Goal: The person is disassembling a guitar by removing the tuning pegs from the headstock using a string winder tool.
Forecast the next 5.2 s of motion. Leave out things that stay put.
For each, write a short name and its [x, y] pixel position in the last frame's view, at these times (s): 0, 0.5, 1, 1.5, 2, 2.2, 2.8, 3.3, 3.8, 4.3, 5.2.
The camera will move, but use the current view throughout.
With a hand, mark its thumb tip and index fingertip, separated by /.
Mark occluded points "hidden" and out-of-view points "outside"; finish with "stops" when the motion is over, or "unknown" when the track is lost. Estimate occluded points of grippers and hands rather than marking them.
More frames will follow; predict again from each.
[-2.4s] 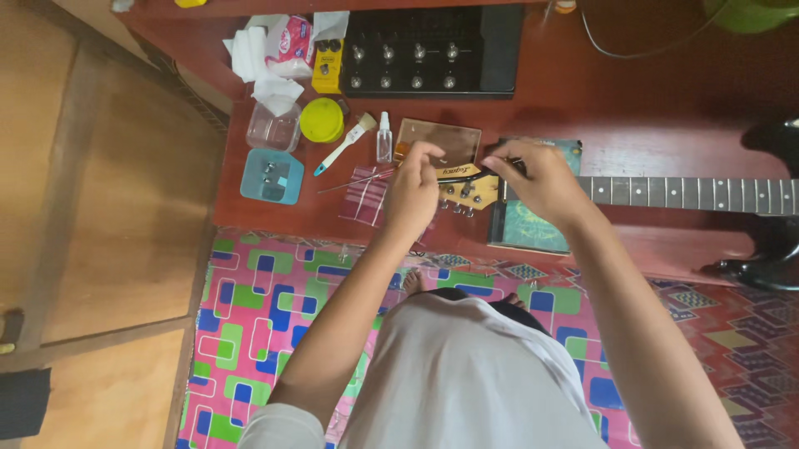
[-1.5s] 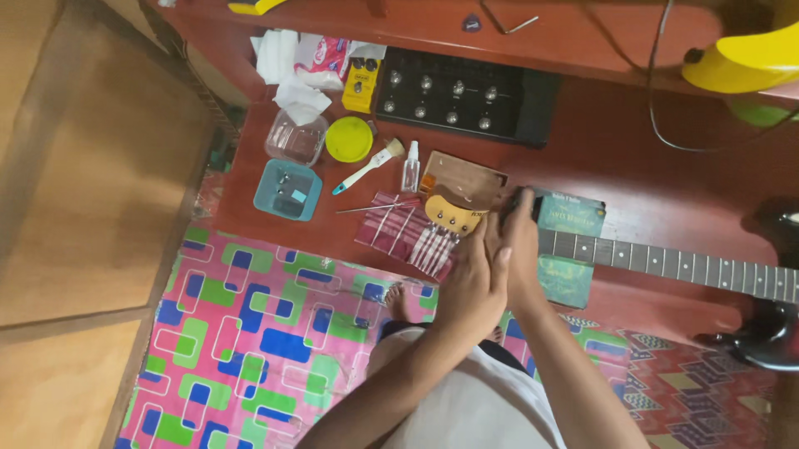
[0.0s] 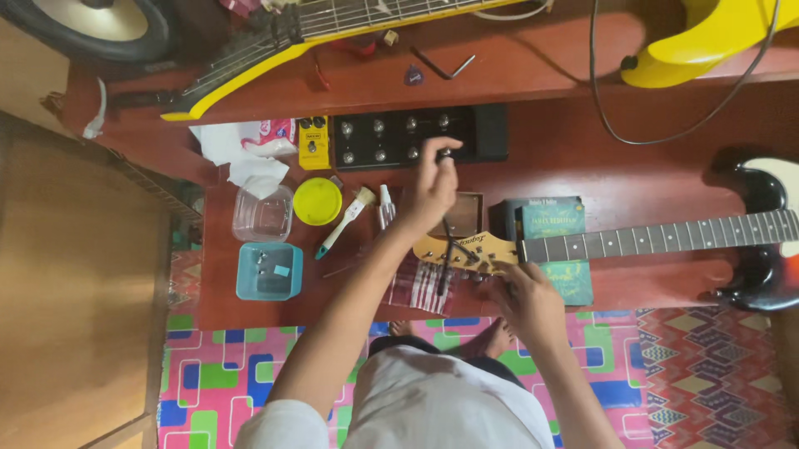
black Y-shaped socket wrench with yellow band: [451, 242] [380, 300] [412, 364] [440, 445] outside [438, 447] [449, 399] [432, 323] [414, 336] [399, 317] [423, 317]
left hand: [449, 163]/[460, 146] [367, 206]/[373, 185] [387, 221]/[402, 188] [366, 352]/[345, 270] [366, 309]/[358, 247] [365, 305]/[362, 250] [358, 302]/[390, 260] [396, 289]/[430, 274] [383, 308]/[408, 296] [369, 288]/[393, 284] [388, 294]/[410, 280]
right hand: [493, 286]/[494, 270] [482, 270]/[488, 264] [505, 396]/[503, 361] [537, 446]/[542, 416] outside/[555, 402] outside/[550, 397] [543, 381]/[538, 354] [495, 332]/[493, 305] [485, 336]/[490, 308] [474, 271]/[476, 264] [475, 272]/[483, 271]

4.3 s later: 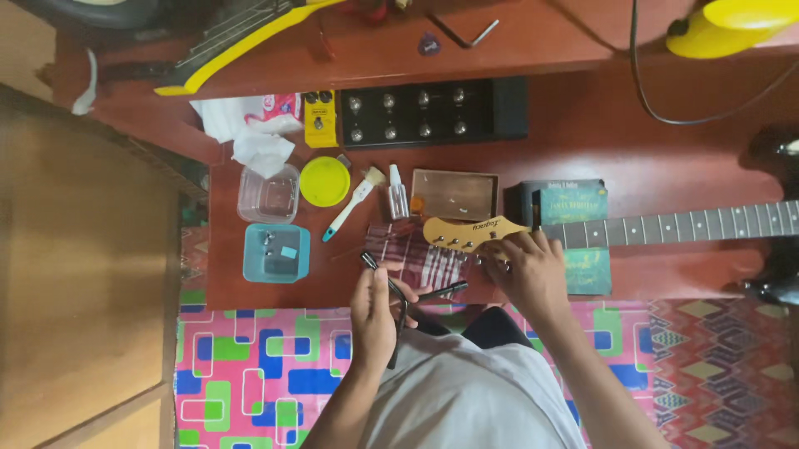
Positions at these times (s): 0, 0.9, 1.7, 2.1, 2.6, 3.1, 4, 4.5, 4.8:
black Y-shaped socket wrench with yellow band: [407, 301] [431, 302] [427, 307] [431, 313] [436, 349] [367, 357] [381, 316] [389, 304] [399, 306]
left hand: [377, 272]/[401, 267] [395, 278]/[418, 264] [391, 275]/[416, 262] [407, 297]/[427, 271] [435, 371]/[446, 333] [332, 287]/[359, 303] [346, 290]/[373, 281] [361, 284]/[385, 275] [378, 288]/[401, 280]
right hand: [485, 254]/[488, 247] [487, 255]/[495, 254] [482, 255]/[487, 241] [513, 278]/[492, 243] [494, 262]/[489, 239] [476, 254]/[488, 235] [478, 260]/[486, 252] [474, 255]/[483, 253] [469, 254]/[478, 250]

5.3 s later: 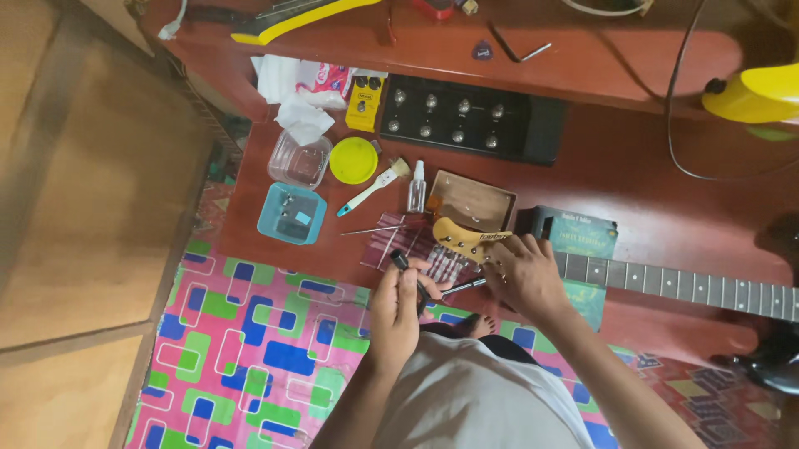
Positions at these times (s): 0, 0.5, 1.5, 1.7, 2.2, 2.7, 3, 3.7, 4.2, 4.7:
black Y-shaped socket wrench with yellow band: [424, 294] [449, 318] [451, 319] [446, 296] [462, 254] [502, 239] [506, 241] [513, 252] [513, 259] [514, 238]
left hand: [407, 273]/[431, 268] [415, 295]/[439, 284] [407, 298]/[429, 286] [416, 271]/[434, 269] [465, 236]/[465, 241] [518, 209]/[501, 213] [524, 217]/[507, 212] [464, 241]/[477, 249] [558, 221]/[574, 217] [497, 274]/[487, 267]
right hand: [483, 269]/[495, 263] [489, 266]/[493, 259] [485, 255]/[497, 251] [496, 271]/[509, 254] [490, 267]/[489, 256] [506, 278]/[506, 263] [529, 195]/[535, 167] [542, 225]/[553, 245] [497, 300]/[507, 311] [502, 224]/[552, 192]

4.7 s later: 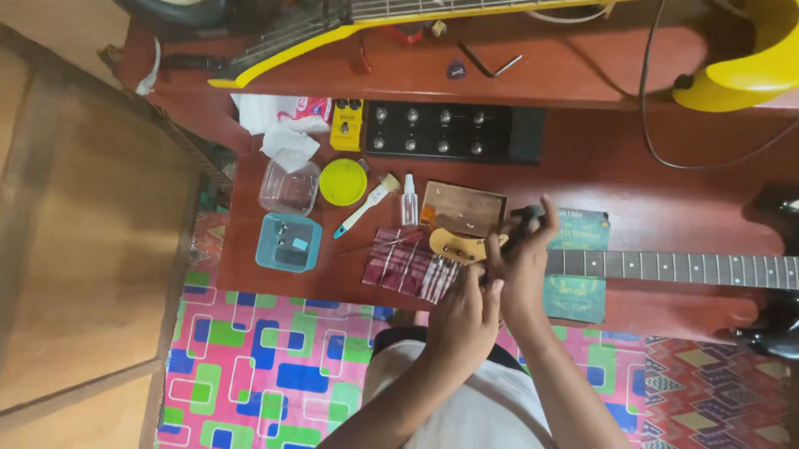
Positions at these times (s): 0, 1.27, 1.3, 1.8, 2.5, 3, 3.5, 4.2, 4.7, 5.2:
black Y-shaped socket wrench with yellow band: [509, 247] [557, 305] [556, 306] [575, 300] [534, 266] [552, 284] [345, 287] [191, 285] [186, 259] [336, 265]
left hand: [497, 285]/[486, 278] [484, 272]/[482, 259] [487, 272]/[482, 258] [487, 268]/[486, 265] [483, 274]/[490, 267] [484, 261]/[489, 240] [323, 271]/[341, 252] [176, 262]/[207, 267] [170, 241]/[199, 233] [362, 269]/[358, 241]
right hand: [495, 233]/[541, 198] [557, 323]/[534, 317] [557, 326]/[533, 320] [578, 321]/[554, 313] [543, 286]/[528, 283] [554, 309]/[533, 305] [380, 289]/[379, 297] [287, 236]/[291, 243] [255, 246]/[266, 233] [382, 279]/[378, 273]

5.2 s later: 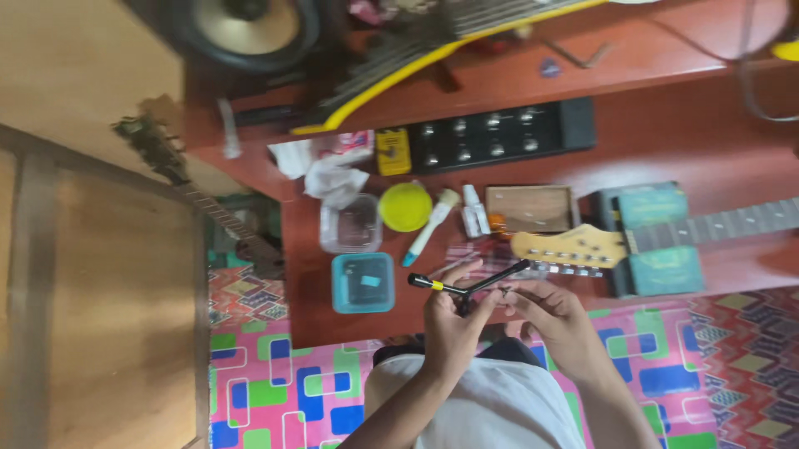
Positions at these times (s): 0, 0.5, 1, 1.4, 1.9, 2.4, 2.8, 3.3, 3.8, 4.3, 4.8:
black Y-shaped socket wrench with yellow band: [466, 293] [560, 267] [545, 266] [539, 260] [521, 264] [559, 285] [612, 312] [612, 329] [546, 325] [538, 312] [539, 316]
left hand: [497, 291]/[482, 263] [587, 261]/[575, 251] [563, 255]/[554, 247] [553, 255]/[544, 245] [516, 261]/[527, 248] [547, 249]/[553, 288] [596, 273]/[602, 322] [606, 307]/[589, 345] [539, 306]/[536, 338] [537, 285]/[535, 316] [537, 287]/[536, 316]
right hand: [509, 296]/[495, 291] [591, 268]/[586, 259] [569, 258]/[558, 251] [568, 259]/[559, 253] [568, 260]/[567, 253] [564, 259]/[564, 255] [567, 257]/[574, 257] [571, 260]/[576, 255] [564, 259]/[578, 252] [561, 256]/[567, 253] [559, 256]/[575, 254]

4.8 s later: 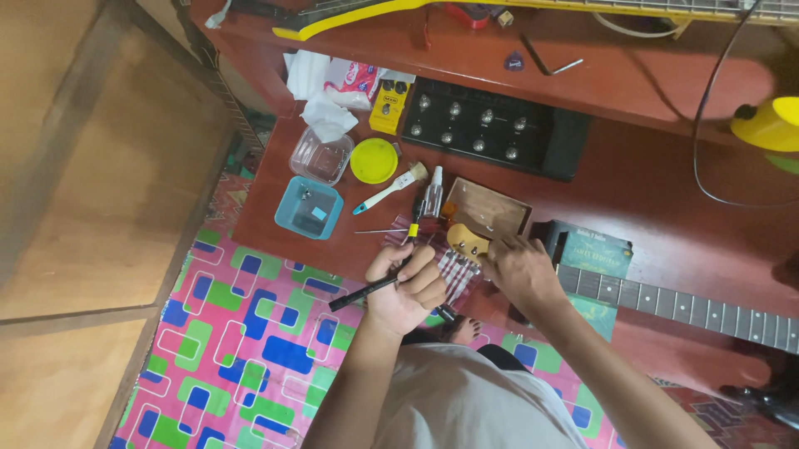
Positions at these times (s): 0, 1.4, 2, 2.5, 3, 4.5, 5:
black Y-shaped socket wrench with yellow band: [399, 276] [448, 305] [403, 305] [417, 277] [427, 275] [513, 244] [509, 256]
left hand: [409, 249]/[399, 276] [462, 306]/[476, 273] [409, 303]/[448, 263] [423, 281]/[478, 235] [442, 276]/[477, 252] [521, 262]/[497, 249] [476, 226]/[476, 240]
right hand: [481, 260]/[496, 264] [486, 269]/[496, 265] [485, 268]/[497, 266] [486, 263]/[493, 260] [482, 257]/[495, 256] [524, 195]/[520, 198] [544, 237]/[549, 244]

